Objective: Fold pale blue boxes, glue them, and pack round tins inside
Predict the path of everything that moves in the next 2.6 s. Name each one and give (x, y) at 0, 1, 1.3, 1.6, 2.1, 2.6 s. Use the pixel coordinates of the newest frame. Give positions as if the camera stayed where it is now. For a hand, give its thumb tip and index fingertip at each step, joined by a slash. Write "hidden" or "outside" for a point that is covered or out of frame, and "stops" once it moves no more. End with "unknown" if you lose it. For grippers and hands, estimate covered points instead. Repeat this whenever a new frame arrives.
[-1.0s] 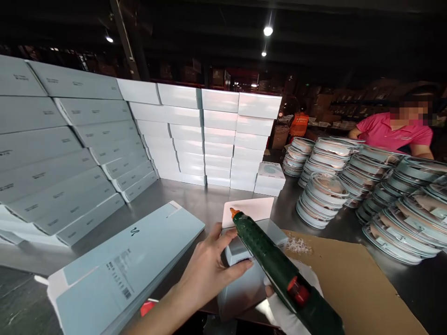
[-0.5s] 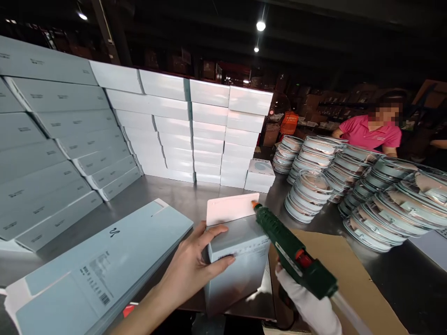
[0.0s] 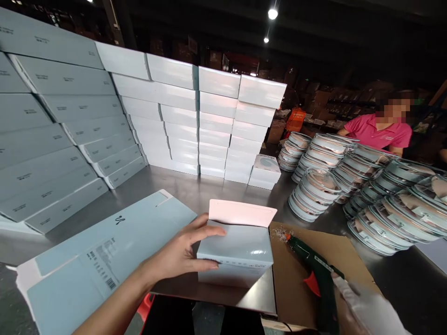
folded pale blue box: (236, 248) (230, 251) (247, 256) (282, 164) (269, 156) (275, 157)
flat pale blue box blank: (108, 256) (108, 256) (108, 256) (108, 256) (118, 244) (166, 272)
left hand: (216, 262)/(225, 236) (212, 248)/(216, 240) (202, 227)/(207, 210) (155, 206)/(156, 196) (128, 214)/(115, 219) (154, 253)/(141, 254)
right hand: (325, 264)/(322, 266) (266, 268)/(276, 224) unknown

